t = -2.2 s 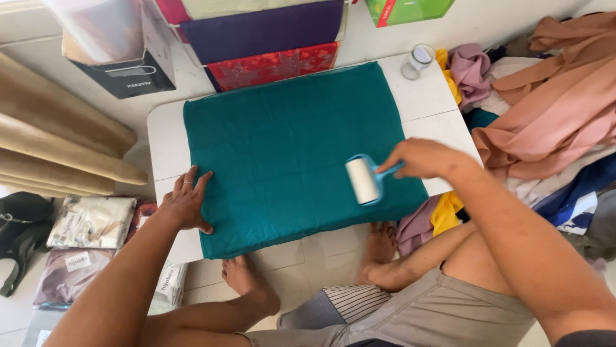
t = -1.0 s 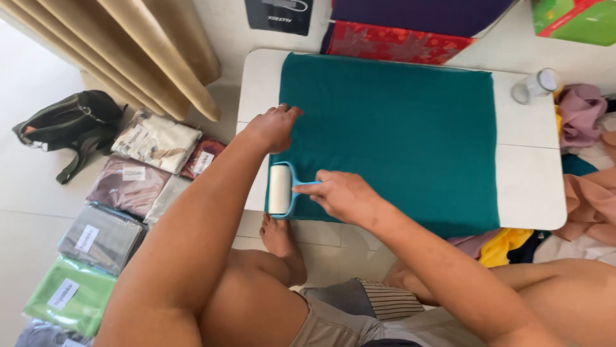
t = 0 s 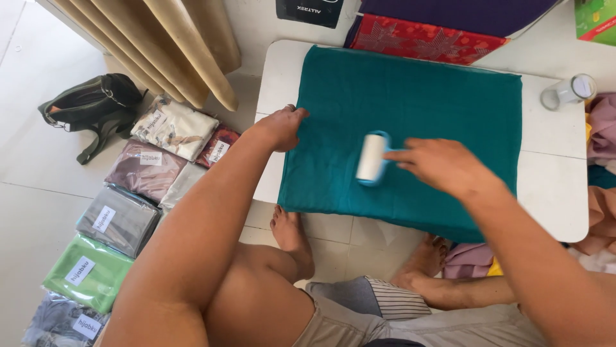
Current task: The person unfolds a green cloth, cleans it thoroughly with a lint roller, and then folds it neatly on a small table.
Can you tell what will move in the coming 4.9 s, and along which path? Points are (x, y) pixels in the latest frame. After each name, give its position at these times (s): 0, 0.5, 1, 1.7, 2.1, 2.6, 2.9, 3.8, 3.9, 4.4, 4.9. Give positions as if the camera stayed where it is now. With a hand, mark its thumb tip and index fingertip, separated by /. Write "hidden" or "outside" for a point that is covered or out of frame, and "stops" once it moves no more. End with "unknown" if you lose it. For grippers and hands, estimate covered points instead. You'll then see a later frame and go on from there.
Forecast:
blue lint roller: (381, 158) (348, 152) (461, 161) (403, 150) (319, 128) (443, 149) (536, 156) (332, 108) (351, 107) (527, 130) (433, 91)
left hand: (295, 140)/(304, 116) (295, 143)/(302, 121) (298, 154)/(302, 138) (292, 138)/(297, 126) (285, 129)/(296, 111) (294, 149)/(298, 140) (291, 155)/(298, 129) (310, 154)/(300, 95) (310, 154)/(302, 94) (315, 146)/(310, 84) (322, 128)/(309, 72)
right hand: (400, 164)/(386, 160) (365, 154)/(351, 152) (495, 175)/(472, 164) (428, 159)/(410, 153) (341, 144)/(325, 131) (470, 161)/(455, 152) (570, 169)/(546, 155) (355, 113)/(339, 110) (375, 115)/(359, 111) (561, 138)/(536, 129) (456, 95)/(440, 93)

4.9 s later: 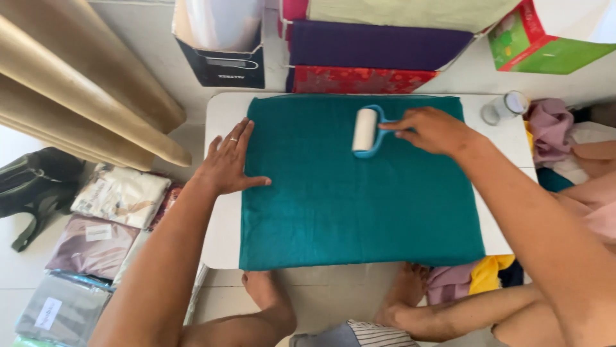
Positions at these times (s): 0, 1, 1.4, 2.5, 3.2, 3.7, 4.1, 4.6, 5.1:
blue lint roller: (376, 130) (371, 122) (477, 126) (459, 149) (444, 273) (423, 124) (420, 168) (400, 280) (374, 133)
left hand: (272, 181)/(251, 125) (253, 174)/(258, 135) (256, 178)/(256, 136) (260, 158)/(259, 136) (268, 212)/(280, 143) (272, 217)/(280, 153) (272, 214)/(278, 150) (263, 216)/(276, 149) (272, 218)/(279, 152)
right hand: (398, 132)/(383, 131) (396, 126)/(381, 122) (507, 131)/(485, 125) (471, 162)/(465, 149) (458, 292)/(453, 267) (423, 141)/(425, 127) (421, 187)/(420, 173) (411, 309)/(407, 280) (375, 143)/(374, 134)

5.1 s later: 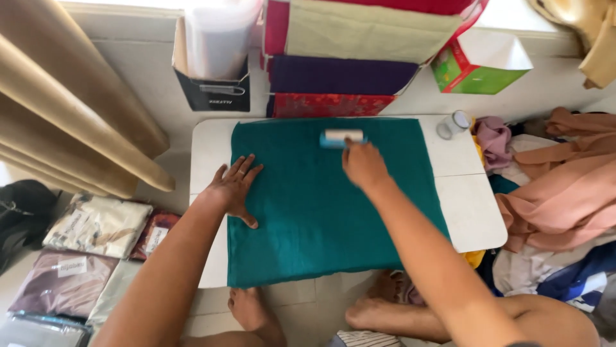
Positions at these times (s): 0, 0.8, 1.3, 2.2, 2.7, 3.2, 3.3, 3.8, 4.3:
blue lint roller: (346, 143) (358, 249) (318, 197) (318, 225) (302, 219) (282, 118) (283, 127) (302, 249) (269, 214)
left hand: (257, 227)/(260, 165) (249, 226)/(260, 162) (247, 221)/(247, 159) (245, 222)/(248, 162) (244, 223)/(247, 163) (242, 201)/(238, 157) (234, 193)/(237, 157) (227, 183)/(234, 157) (210, 185)/(220, 159)
right hand: (347, 151)/(346, 144) (362, 275)/(359, 249) (319, 218)/(318, 204) (316, 247)/(316, 228) (300, 239)/(300, 225) (274, 136)/(277, 120) (273, 148)/(277, 132) (299, 275)/(296, 248) (260, 235)/(264, 218)

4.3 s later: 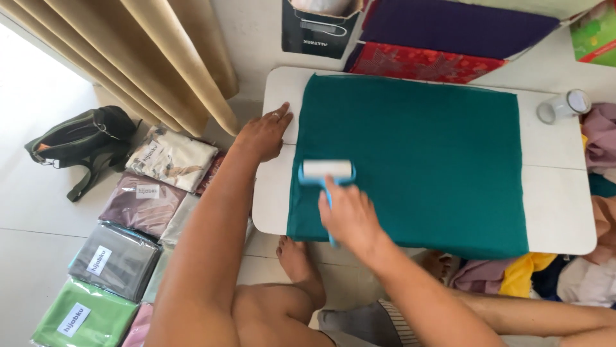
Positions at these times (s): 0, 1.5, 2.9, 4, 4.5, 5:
teal green cloth: (410, 162) (410, 162) (395, 172) (416, 217) (412, 229) (405, 224)
blue lint roller: (327, 179) (495, 127) outside stops
left hand: (278, 139)/(290, 115) (278, 133)/(291, 110) (310, 97)/(317, 79) (287, 206)/(293, 199) (299, 242)/(292, 218) (302, 179)/(306, 167)
right hand: (325, 195)/(328, 180) (587, 146)/(563, 125) (485, 116)/(480, 102) (530, 240)/(523, 231) (509, 271)/(512, 261) (503, 208)/(501, 194)

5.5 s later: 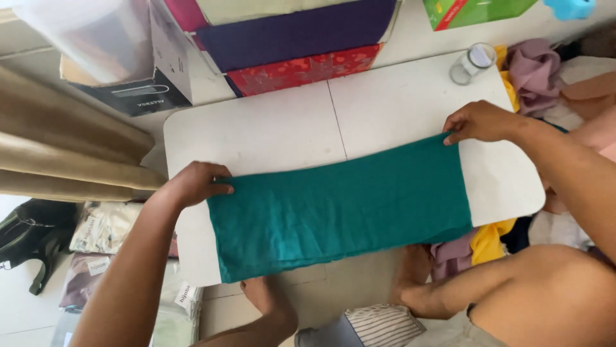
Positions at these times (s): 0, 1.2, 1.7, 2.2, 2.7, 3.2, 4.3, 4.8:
teal green cloth: (342, 210) (331, 157) (338, 201) (348, 218) (355, 222) (338, 190) (337, 177) (338, 197)
left hand: (227, 192)/(228, 181) (240, 190)/(243, 172) (245, 234)/(252, 225) (237, 237)/(236, 230) (225, 271)/(229, 278) (208, 149)/(206, 142) (223, 159)/(224, 150) (229, 231)/(232, 224)
right hand: (449, 143)/(449, 138) (441, 155)/(430, 142) (450, 202)/(439, 197) (472, 189)/(464, 182) (508, 214)/(504, 220) (461, 97)/(457, 89) (447, 121)/(442, 113) (463, 178)/(456, 173)

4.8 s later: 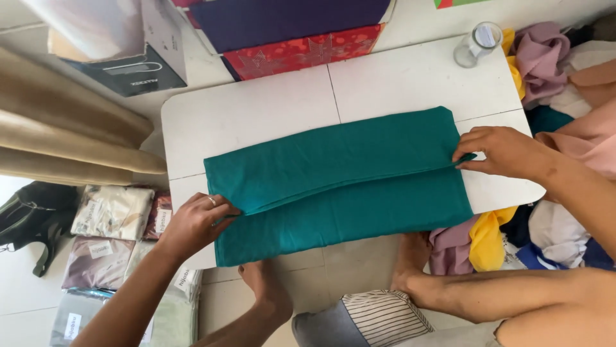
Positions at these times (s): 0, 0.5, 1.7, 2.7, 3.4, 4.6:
teal green cloth: (337, 185) (339, 193) (333, 163) stops
left hand: (230, 220)/(233, 212) (244, 233)/(236, 218) (214, 111)/(211, 99) (259, 174)/(251, 151) (241, 174)/(234, 163) (241, 164)/(239, 153)
right hand: (465, 167)/(458, 162) (462, 200)/(459, 190) (422, 68)/(421, 57) (397, 138)/(399, 110) (423, 128)/(419, 124) (427, 109)/(423, 104)

